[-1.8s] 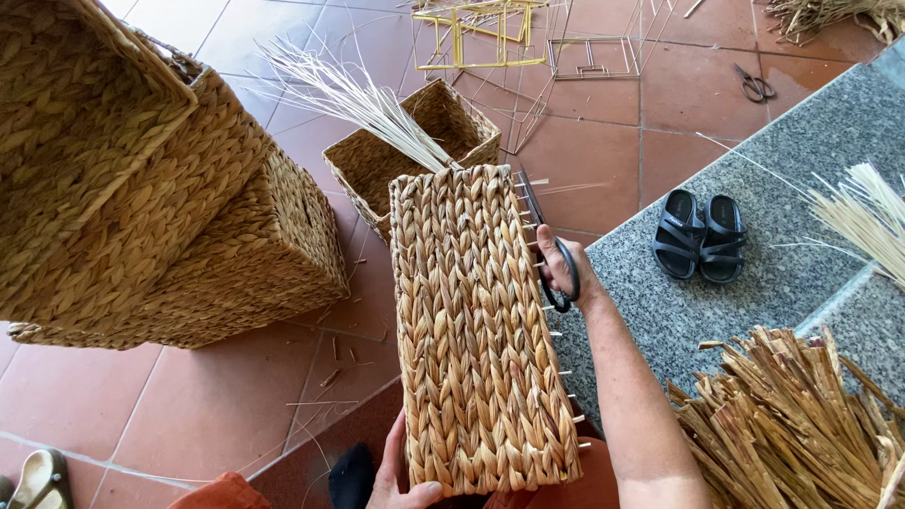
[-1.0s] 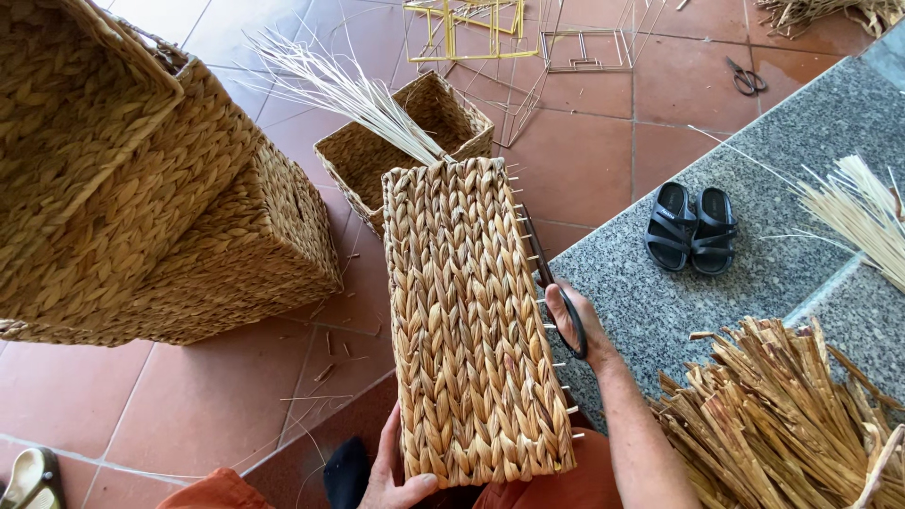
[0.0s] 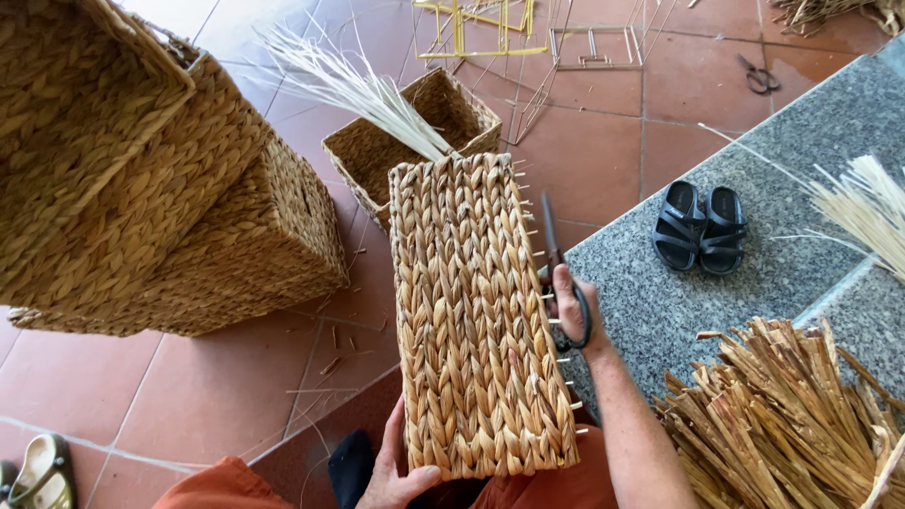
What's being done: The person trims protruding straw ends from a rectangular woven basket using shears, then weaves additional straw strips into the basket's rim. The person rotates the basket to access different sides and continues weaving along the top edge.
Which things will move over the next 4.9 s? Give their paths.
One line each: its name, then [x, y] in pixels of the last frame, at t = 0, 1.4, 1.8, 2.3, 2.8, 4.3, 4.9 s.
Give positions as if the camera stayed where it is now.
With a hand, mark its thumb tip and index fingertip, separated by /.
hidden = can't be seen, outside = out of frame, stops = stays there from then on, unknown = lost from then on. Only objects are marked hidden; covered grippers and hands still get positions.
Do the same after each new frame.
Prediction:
rectangular woven basket with yellow rim frame: [481, 318] [475, 307] [478, 307] [481, 300] [476, 294] [462, 293] [447, 286]
large black-handled shears: [563, 280] outside outside [574, 502] [578, 496] outside hidden
left hand: [433, 465]/[410, 390] [429, 453]/[408, 377] [439, 451]/[410, 376] [512, 415]/[502, 396] [523, 380]/[518, 383] [476, 469]/[466, 382] [436, 395]/[434, 327]
right hand: [565, 269]/[544, 285] outside outside/[572, 498] [601, 508]/[539, 499] [620, 499]/[547, 491] outside outside

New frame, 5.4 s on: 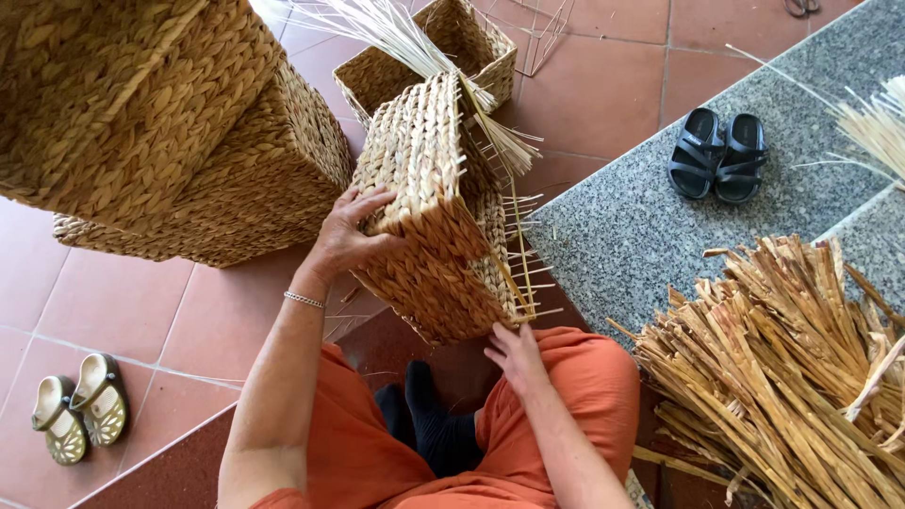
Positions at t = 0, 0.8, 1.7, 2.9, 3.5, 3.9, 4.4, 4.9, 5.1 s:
rectangular woven basket with yellow rim frame: [441, 212] [421, 280] [433, 332] [554, 237] [525, 253] [539, 232] [549, 221] [556, 226] [559, 221]
stack of finished woven baskets: [167, 124] [167, 124] [167, 124] [167, 124] [167, 124] [167, 124] [177, 164] [171, 150] [145, 164]
left hand: [404, 248]/[396, 195] [298, 385]/[303, 336] [279, 366]/[278, 321] [431, 292]/[397, 249] [412, 279]/[403, 272] [359, 285]/[364, 274] [373, 227]/[375, 205] [362, 248]/[367, 231] [339, 273]/[347, 255]
right hand: [497, 327]/[506, 317] [508, 450]/[530, 390] [519, 495]/[509, 482] [726, 215]/[727, 210] [484, 285]/[483, 257] [445, 311]/[429, 281] [461, 321]/[445, 306] [456, 323]/[440, 310] [467, 323]/[454, 311]

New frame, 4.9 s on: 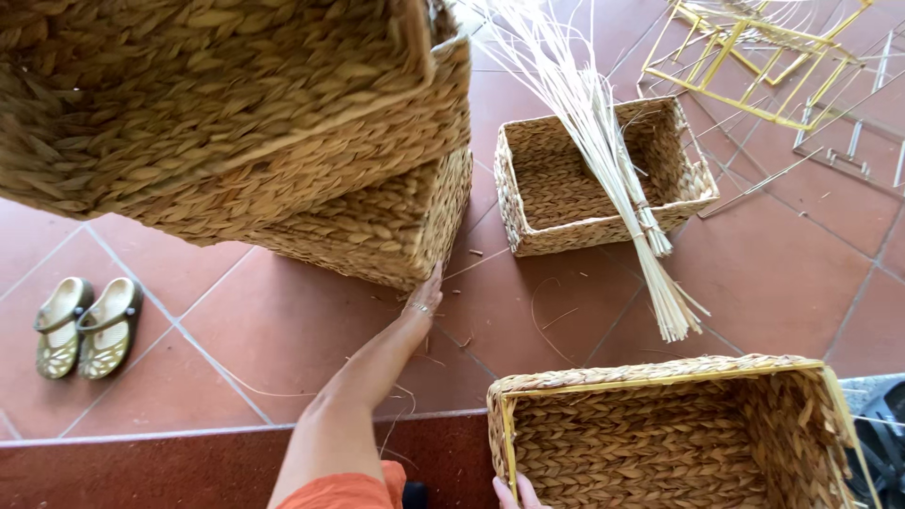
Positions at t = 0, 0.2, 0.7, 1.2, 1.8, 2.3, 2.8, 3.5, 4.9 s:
rectangular woven basket with yellow rim frame: [672, 438] [676, 432] [671, 431] [665, 429] [679, 470] [673, 465] [676, 422] [668, 450] outside
stack of finished woven baskets: [283, 141] [246, 149] [150, 189] [112, 186] [205, 310] stops
left hand: [424, 309]/[437, 290] [389, 325]/[405, 307] [279, 360]/[290, 337] [232, 363]/[233, 343] [259, 366]/[247, 357] [471, 463]/[473, 441] outside outside outside
right hand: [498, 476]/[487, 452] [509, 480]/[502, 461] [506, 477]/[495, 457] [518, 478]/[507, 452] [518, 498]/[505, 466] outside outside outside [783, 486]/[752, 452]

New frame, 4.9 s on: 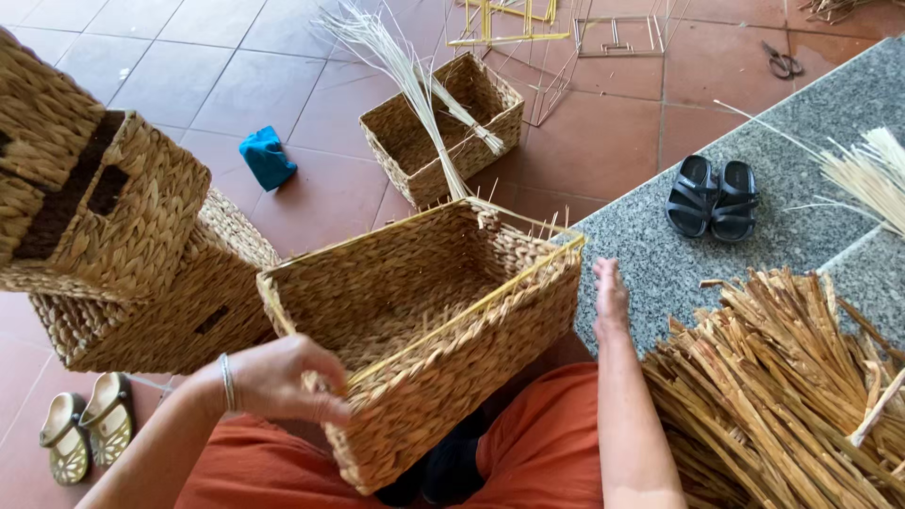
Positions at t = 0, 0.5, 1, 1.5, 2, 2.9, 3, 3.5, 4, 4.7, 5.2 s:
rectangular woven basket with yellow rim frame: [427, 332] [455, 317] [503, 274] [493, 303] [461, 305] [424, 331] [433, 341] [443, 363] [433, 371] [453, 406] [453, 406]
large black-handled shears: hidden hidden hidden hidden hidden hidden hidden outside outside outside [741, 474]
left hand: [348, 418]/[347, 402] [315, 382]/[316, 374] [352, 328]/[356, 330] [450, 335]/[447, 302] [452, 344]/[448, 337] [307, 283]/[310, 290] [317, 276]/[320, 283] [354, 272]/[357, 276] [328, 271]/[326, 247] [357, 255]/[355, 248] [545, 296]/[538, 277]
right hand: [614, 261]/[601, 258] [609, 230]/[601, 224] [662, 311]/[653, 297] [549, 381]/[574, 342] [428, 455]/[426, 426] [559, 404]/[571, 364] [564, 436]/[577, 396] [575, 498]/[592, 454] outside outside outside/[758, 448]

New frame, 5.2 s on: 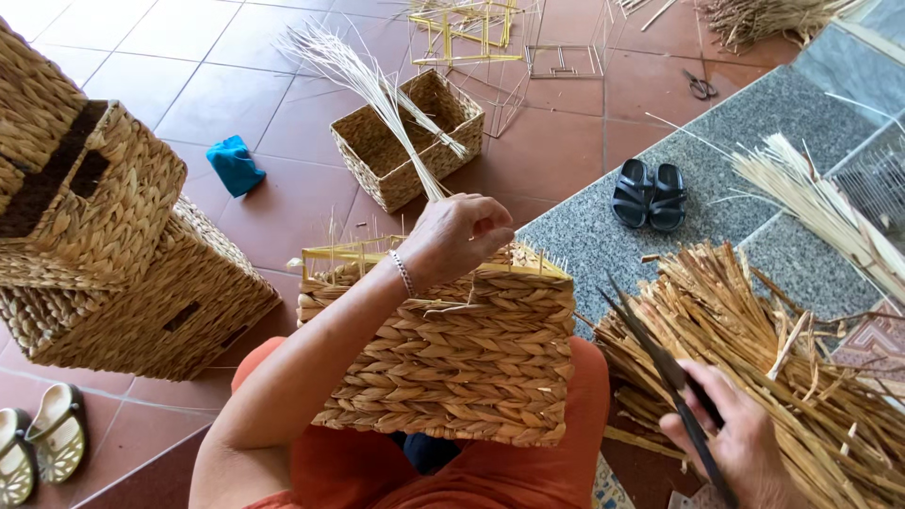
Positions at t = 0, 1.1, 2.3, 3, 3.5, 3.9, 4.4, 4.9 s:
large black-handled shears: [670, 376] [602, 314] [574, 303] [668, 324] [596, 360] [576, 350] [577, 350] [615, 348]
short straw end piece: hidden hidden hidden hidden [457, 311] [469, 310] [483, 329] [400, 382]
left hand: [512, 235]/[506, 225] [413, 353]/[420, 312] [417, 353]/[422, 311] [406, 342]/[402, 299] [437, 326]/[440, 304] [457, 314]/[441, 311] [479, 353]/[463, 352] [370, 391]/[360, 397]
right hand: [663, 419]/[685, 366] [602, 346]/[621, 296] [571, 345]/[592, 280] [657, 364]/[673, 314] [595, 399]/[615, 334] [585, 377]/[592, 321] [617, 359]/[597, 321] [611, 387]/[637, 325]

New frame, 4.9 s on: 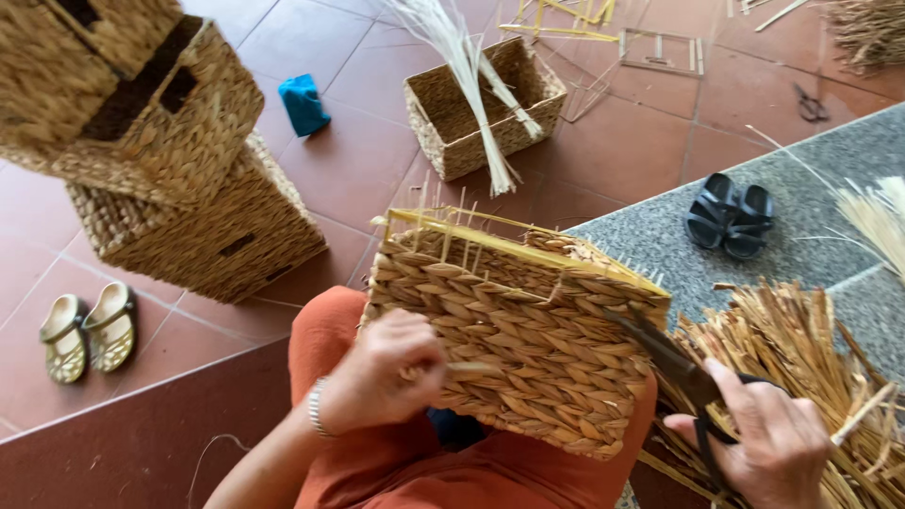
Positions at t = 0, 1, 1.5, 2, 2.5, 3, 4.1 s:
rectangular woven basket with yellow rim frame: [512, 336] [528, 332] [519, 340] [522, 340] [518, 324] [535, 329] [539, 292]
large black-handled shears: [693, 382] [615, 384] [605, 392] [602, 390] [589, 384] [580, 383] [587, 370]
left hand: [435, 371]/[426, 375] [466, 312]/[492, 274] [462, 320]/[473, 277] [464, 298]/[475, 259] [400, 261]/[384, 225] [476, 273]/[465, 285] [444, 305]/[444, 290]
right hand: [671, 418]/[716, 361] [607, 432]/[622, 368] [599, 434]/[611, 378] [596, 431]/[610, 379] [592, 434]/[601, 373] [584, 425]/[589, 372] [581, 405]/[589, 351]

